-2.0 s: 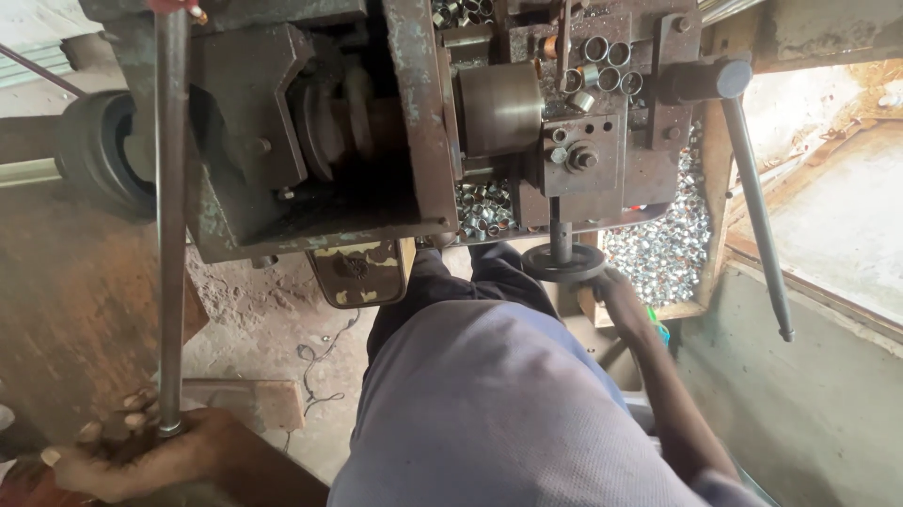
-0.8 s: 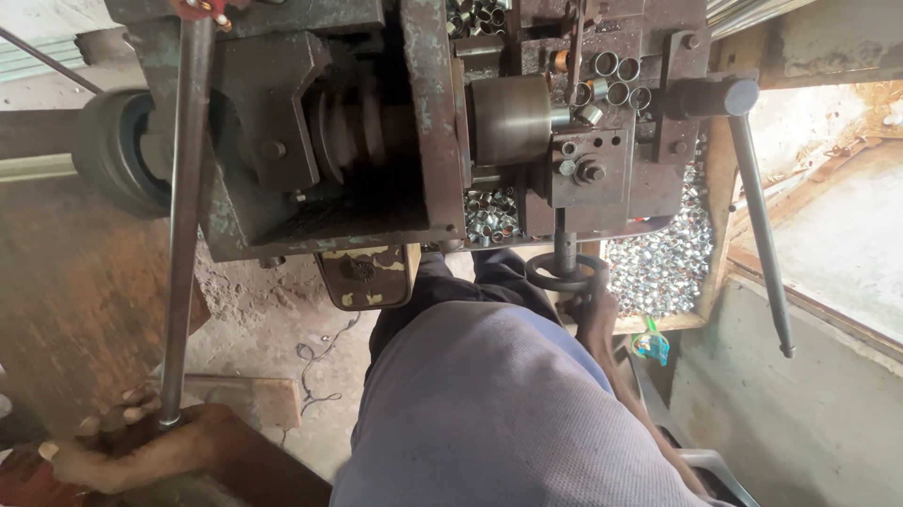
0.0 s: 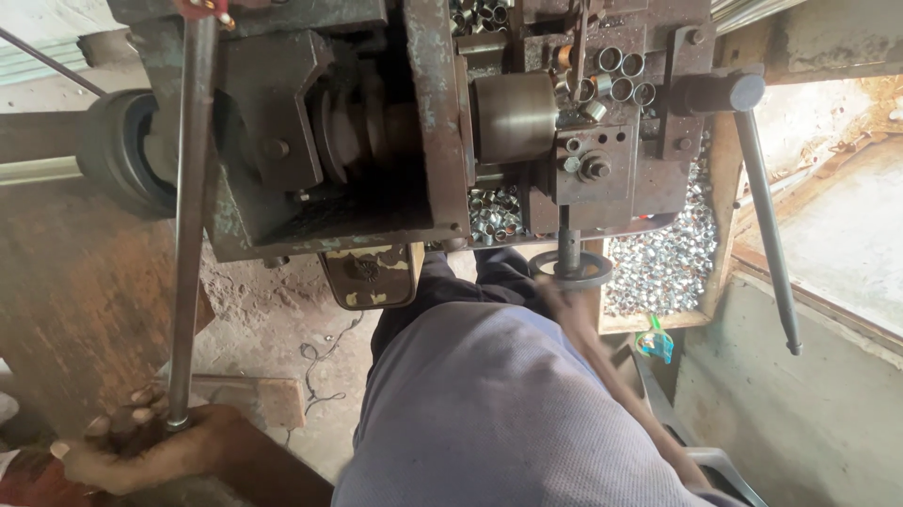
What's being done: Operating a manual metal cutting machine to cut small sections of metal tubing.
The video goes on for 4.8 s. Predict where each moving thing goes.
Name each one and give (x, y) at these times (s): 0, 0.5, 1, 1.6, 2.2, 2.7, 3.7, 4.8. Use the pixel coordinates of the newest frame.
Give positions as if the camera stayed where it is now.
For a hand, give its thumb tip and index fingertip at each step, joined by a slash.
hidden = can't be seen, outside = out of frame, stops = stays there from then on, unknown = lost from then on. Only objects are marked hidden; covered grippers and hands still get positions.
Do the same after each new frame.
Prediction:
long steel lever with red ornament: (189, 221) (186, 213) (171, 211) (182, 217) (186, 213) (188, 209) stops
left hand: (86, 455)/(88, 428) (138, 414)/(79, 441) (40, 451)/(89, 416) (55, 444)/(92, 412) (70, 445)/(102, 410) (126, 399)/(82, 411) (106, 428)/(37, 450) (94, 386)/(39, 407)
right hand: (558, 269)/(552, 272) (541, 284)/(533, 280) (557, 286)/(548, 279) (603, 263)/(588, 271) (609, 257)/(577, 282) (572, 286)/(554, 290) (541, 268)/(541, 258) (539, 259)/(537, 272)

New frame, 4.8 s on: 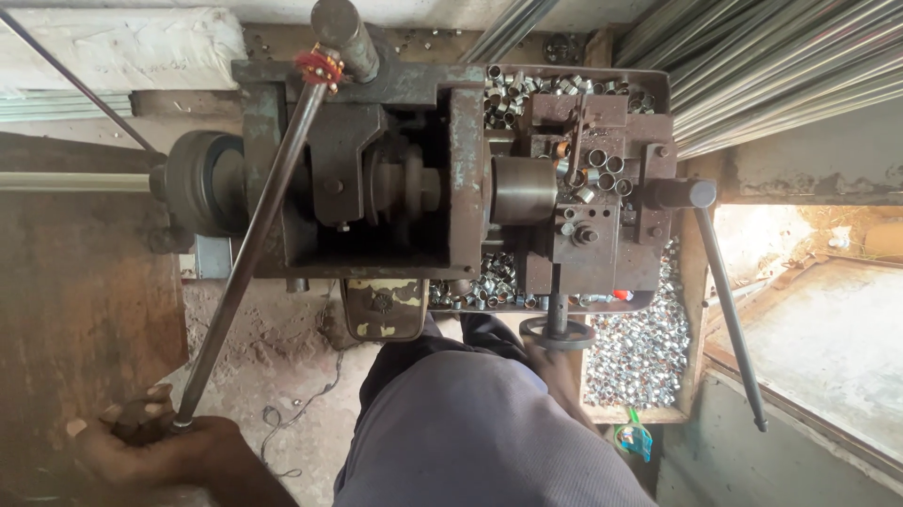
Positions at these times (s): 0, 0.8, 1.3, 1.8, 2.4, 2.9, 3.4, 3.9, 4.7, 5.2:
left hand: (128, 400)/(83, 411) (142, 409)/(96, 427) (148, 418)/(89, 429) (148, 420)/(94, 425) (151, 418)/(101, 419) (175, 418)/(114, 441) (151, 417)/(97, 436) (142, 418)/(95, 435) (162, 419)/(113, 434) (155, 412)/(105, 418)
right hand: (533, 332)/(529, 345) (525, 337)/(527, 336) (533, 338)/(538, 329) (623, 334)/(578, 351) (545, 332)/(542, 333) (531, 342)/(528, 344) (558, 358)/(551, 359) (597, 339)/(566, 356) (627, 331)/(589, 359) (561, 335)/(553, 334)

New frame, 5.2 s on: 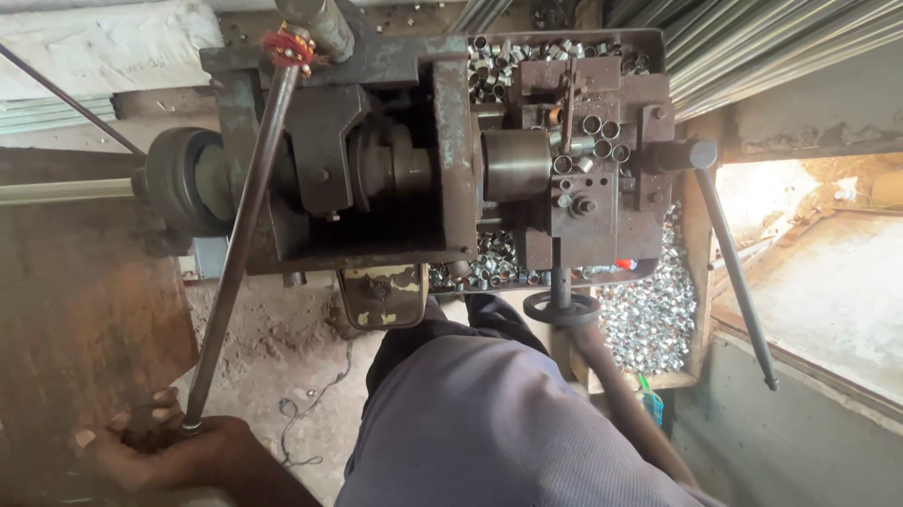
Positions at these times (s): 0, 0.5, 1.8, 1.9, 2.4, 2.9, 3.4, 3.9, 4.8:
left hand: (144, 418)/(91, 429) (175, 407)/(120, 429) (124, 432)/(79, 438) (134, 421)/(84, 437) (140, 412)/(86, 434) (184, 409)/(132, 442) (136, 416)/(79, 436) stops
right hand: (563, 308)/(556, 307) (539, 307)/(536, 303) (627, 301)/(586, 325) (627, 299)/(586, 322) (536, 305)/(537, 306) (541, 308)/(534, 302) (568, 313)/(560, 307) (611, 304)/(576, 316) (542, 306)/(539, 313)

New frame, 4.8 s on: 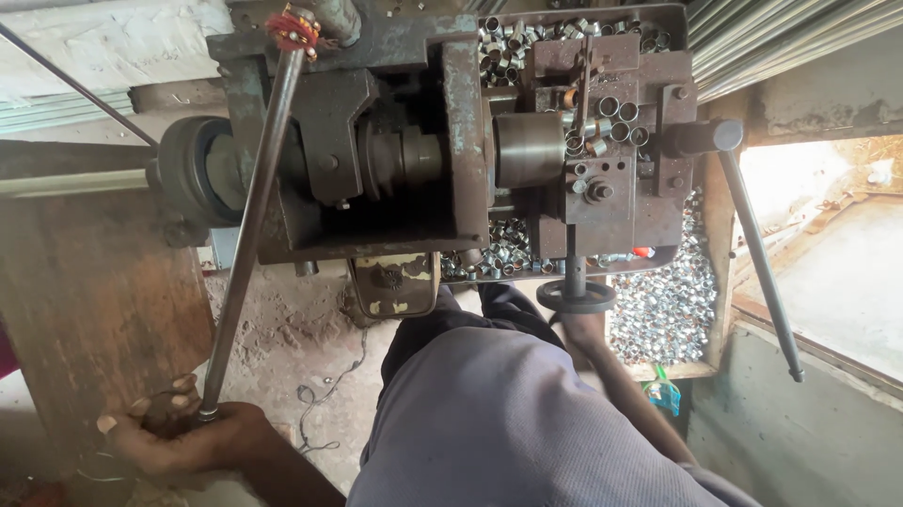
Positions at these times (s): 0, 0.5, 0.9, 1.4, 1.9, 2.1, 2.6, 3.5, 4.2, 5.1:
left hand: (152, 404)/(99, 422) (194, 399)/(139, 428) (168, 396)/(101, 426) (146, 411)/(104, 414) (158, 406)/(103, 423) (158, 405)/(113, 422) (167, 406)/(116, 419) (121, 428)/(124, 416) (106, 441)/(142, 410) (192, 399)/(141, 432)
right hand: (557, 297)/(553, 304) (557, 298)/(557, 296) (584, 316)/(575, 309) (627, 294)/(588, 314) (641, 285)/(604, 317) (597, 290)/(577, 307) (563, 317)/(553, 325) (550, 311)/(551, 304) (640, 289)/(602, 318) (542, 304)/(546, 301)

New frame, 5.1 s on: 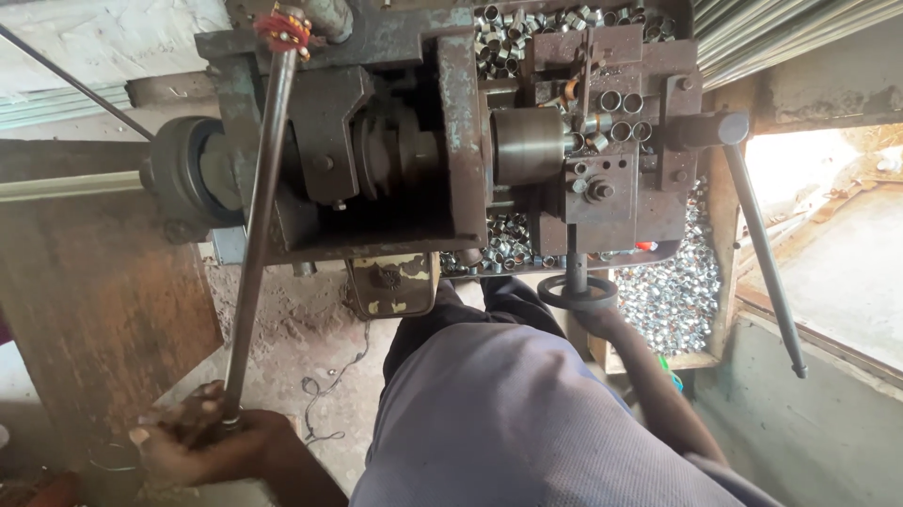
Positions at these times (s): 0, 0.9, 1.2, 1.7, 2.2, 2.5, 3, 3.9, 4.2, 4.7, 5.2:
left hand: (196, 400)/(146, 433) (112, 440)/(151, 411) (169, 420)/(127, 421) (133, 435)/(120, 429) (179, 400)/(130, 425) (128, 421)/(99, 432) (146, 432)/(123, 409) (132, 435)/(110, 432) (177, 401)/(120, 423) (195, 403)/(142, 431) (158, 407)/(111, 427)
right hand: (546, 300)/(550, 296) (604, 294)/(580, 303) (642, 288)/(597, 306) (553, 292)/(553, 296) (549, 315)/(544, 308) (547, 301)/(549, 292) (546, 308)/(544, 298) (634, 287)/(597, 311) (556, 287)/(557, 291) (556, 294)/(555, 291) (577, 300)/(571, 295)

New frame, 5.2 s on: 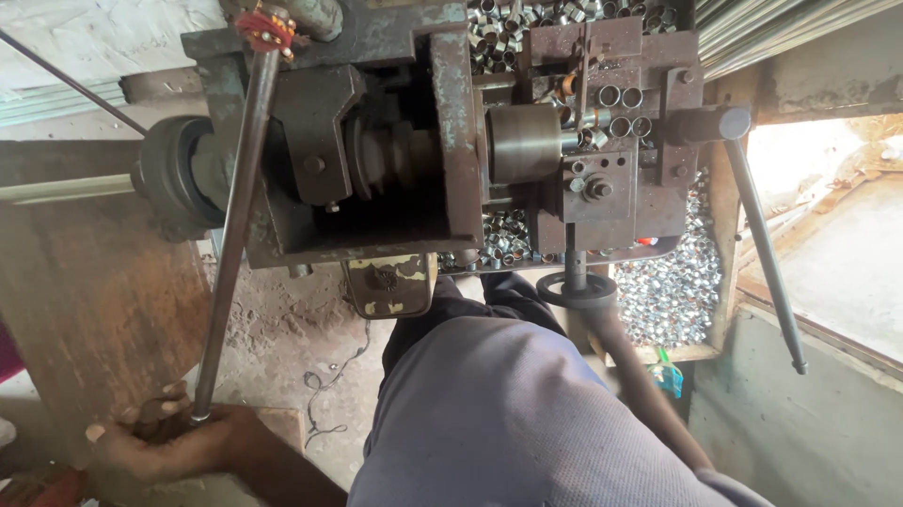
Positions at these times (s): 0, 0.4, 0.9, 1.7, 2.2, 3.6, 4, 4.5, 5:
long steel lever with red ornament: (233, 232) (235, 236) (237, 234) (243, 234) (243, 230) (241, 227) (253, 228) (238, 229) (240, 232)
left hand: (152, 407)/(104, 429) (122, 443)/(112, 429) (125, 438)/(111, 436) (183, 409)/(134, 428) (140, 423)/(89, 430) (166, 405)/(121, 422) (202, 396)/(143, 430) (155, 410)/(104, 426) (161, 403)/(109, 428)
right hand: (577, 295)/(571, 289) (620, 288)/(586, 307) (619, 281)/(592, 306) (556, 293)/(544, 279) (575, 302)/(572, 283) (591, 292)/(579, 294) (563, 288)/(561, 280) (576, 291)/(570, 282) (640, 285)/(596, 298)

